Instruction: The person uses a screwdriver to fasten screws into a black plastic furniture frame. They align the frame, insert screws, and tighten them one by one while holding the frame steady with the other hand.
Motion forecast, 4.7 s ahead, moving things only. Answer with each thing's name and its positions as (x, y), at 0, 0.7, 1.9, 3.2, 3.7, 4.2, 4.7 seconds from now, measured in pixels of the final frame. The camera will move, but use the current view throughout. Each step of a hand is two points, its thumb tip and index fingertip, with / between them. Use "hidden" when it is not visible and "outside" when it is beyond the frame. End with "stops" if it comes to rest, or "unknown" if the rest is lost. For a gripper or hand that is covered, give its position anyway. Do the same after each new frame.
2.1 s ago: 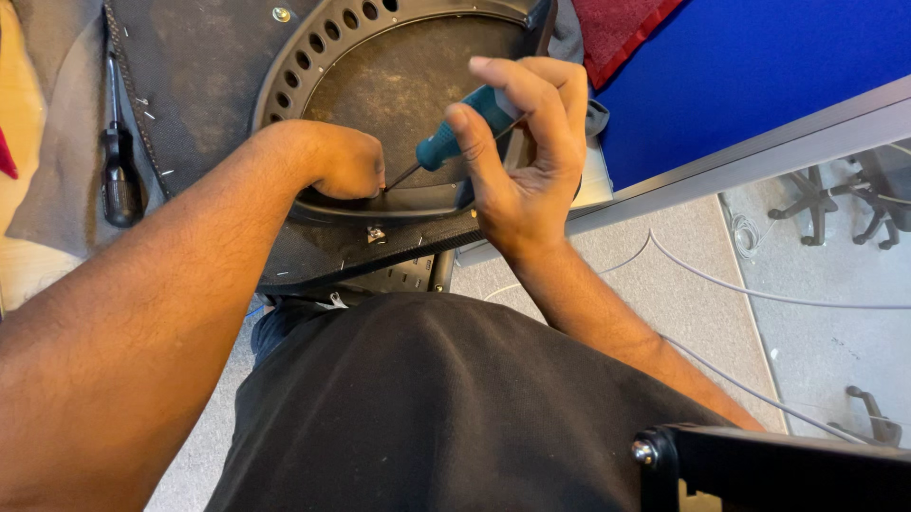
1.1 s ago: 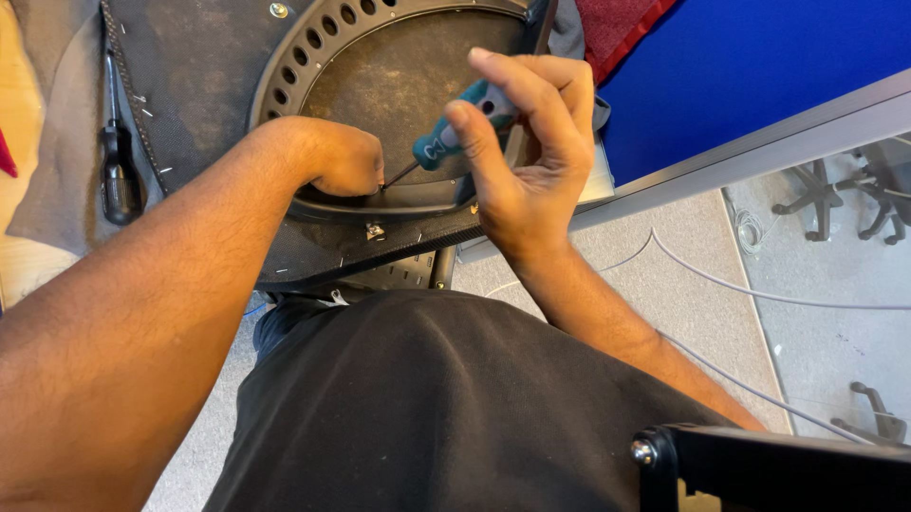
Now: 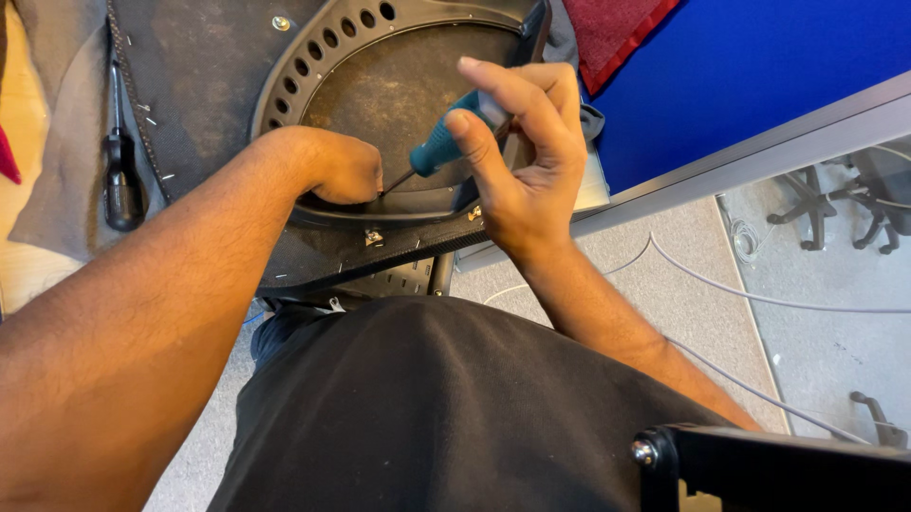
teal-handled screwdriver: (443, 144) (441, 141) (433, 130) (447, 121) (422, 126) (440, 123) (442, 122)
right hand: (462, 122)/(469, 63) (458, 120)/(467, 64) (448, 106)/(459, 50) (450, 139)/(455, 63) (431, 110)/(435, 39) (436, 117)/(461, 52) (445, 125)/(475, 37)

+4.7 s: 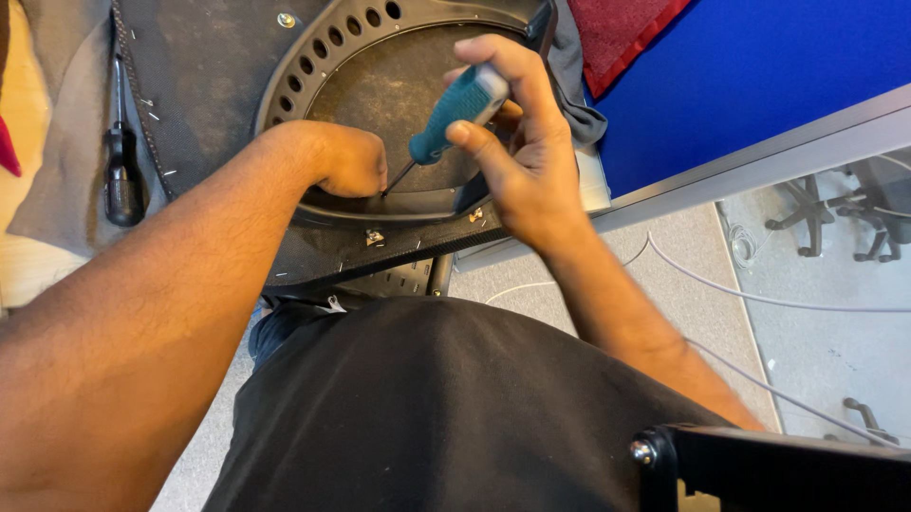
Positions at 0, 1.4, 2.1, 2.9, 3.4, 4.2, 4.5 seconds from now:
teal-handled screwdriver: (444, 125) (457, 131) (457, 129) (471, 124) (466, 136) (510, 145) (581, 123)
left hand: (370, 189)/(384, 192) (355, 182)/(382, 190) (359, 189)/(383, 193) (361, 188)/(383, 191) (362, 193)/(380, 193) (383, 194)/(381, 192) (418, 232)/(385, 185)
right hand: (448, 128)/(477, 42) (457, 115)/(490, 39) (468, 126)/(501, 55) (494, 110)/(523, 33) (482, 121)/(508, 60) (544, 125)/(589, 98) (645, 123)/(646, 128)

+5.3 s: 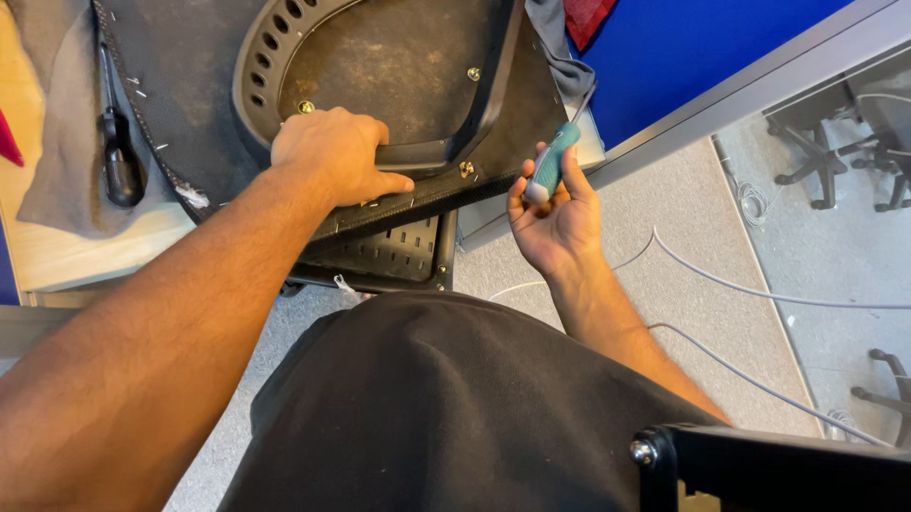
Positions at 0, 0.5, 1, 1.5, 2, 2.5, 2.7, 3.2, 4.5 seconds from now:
teal-handled screwdriver: (558, 151) (543, 166) (526, 152) (525, 121) (483, 117) (486, 127) stops
black plastic armrest frame: (379, 71) (361, 61) (304, 45) (245, 67) stops
black chair seat: (335, 82) (367, 92) (359, 97) (319, 110) (297, 109) (285, 113) stops
small brass bolt: hidden (256, 177) (256, 177) (210, 201) (156, 228) (183, 233) (197, 236) (189, 239) (184, 248)
left hand: (411, 193)/(378, 151) (309, 115)/(292, 57) (220, 83)/(192, 53) (263, 222)/(238, 212) (193, 226)/(178, 213) (175, 244)/(163, 231) (195, 250)/(180, 240) (218, 240)/(183, 237) (209, 258)/(175, 248)
right hand: (576, 145)/(541, 146) (554, 160)/(531, 163) (532, 167)/(516, 166) (511, 144)/(528, 116) (455, 158)/(475, 121) (420, 200)/(423, 176) (425, 197)/(429, 173) (424, 199)/(429, 177) (416, 190)/(430, 182)

